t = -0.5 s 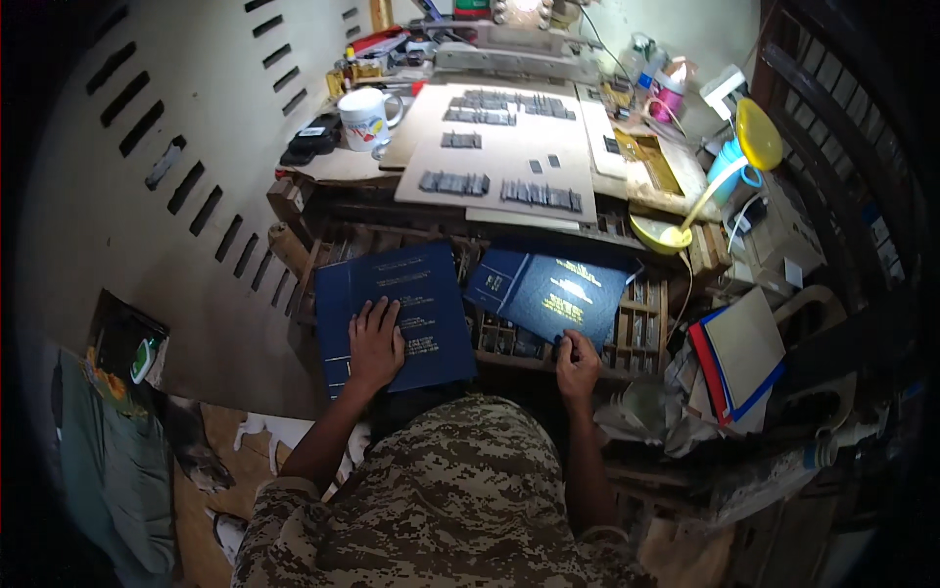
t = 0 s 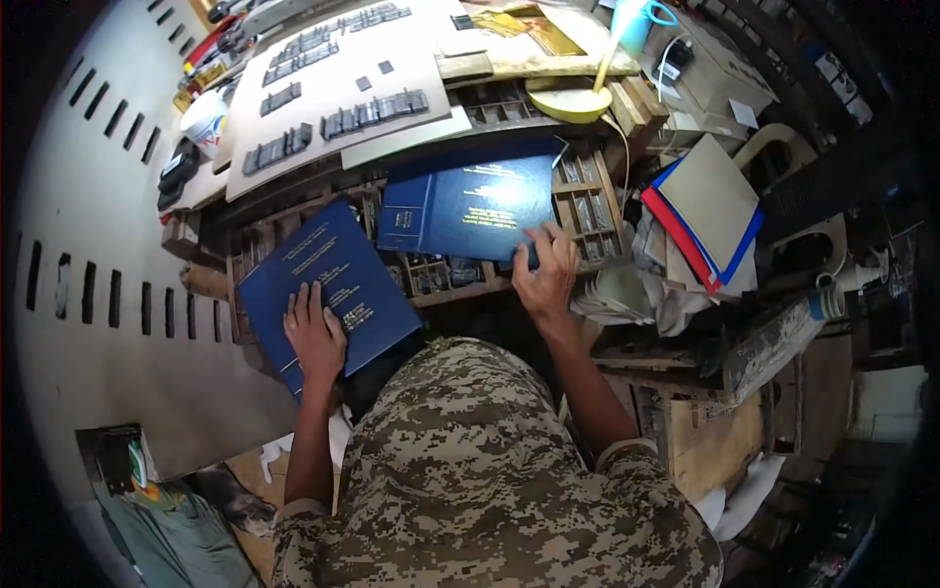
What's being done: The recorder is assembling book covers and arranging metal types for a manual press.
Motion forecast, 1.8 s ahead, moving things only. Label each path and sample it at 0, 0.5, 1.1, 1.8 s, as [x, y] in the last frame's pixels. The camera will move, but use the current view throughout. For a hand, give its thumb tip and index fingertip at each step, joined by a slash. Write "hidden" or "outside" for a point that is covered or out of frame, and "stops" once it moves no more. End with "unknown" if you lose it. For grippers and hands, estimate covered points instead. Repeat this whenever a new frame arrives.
left hand: [325, 313]/[316, 286] [326, 314]/[316, 286] [336, 311]/[319, 285] [413, 270]/[404, 241]
right hand: [516, 249]/[520, 234] [567, 224]/[567, 213] [580, 216]/[579, 211] [466, 222]/[458, 219]

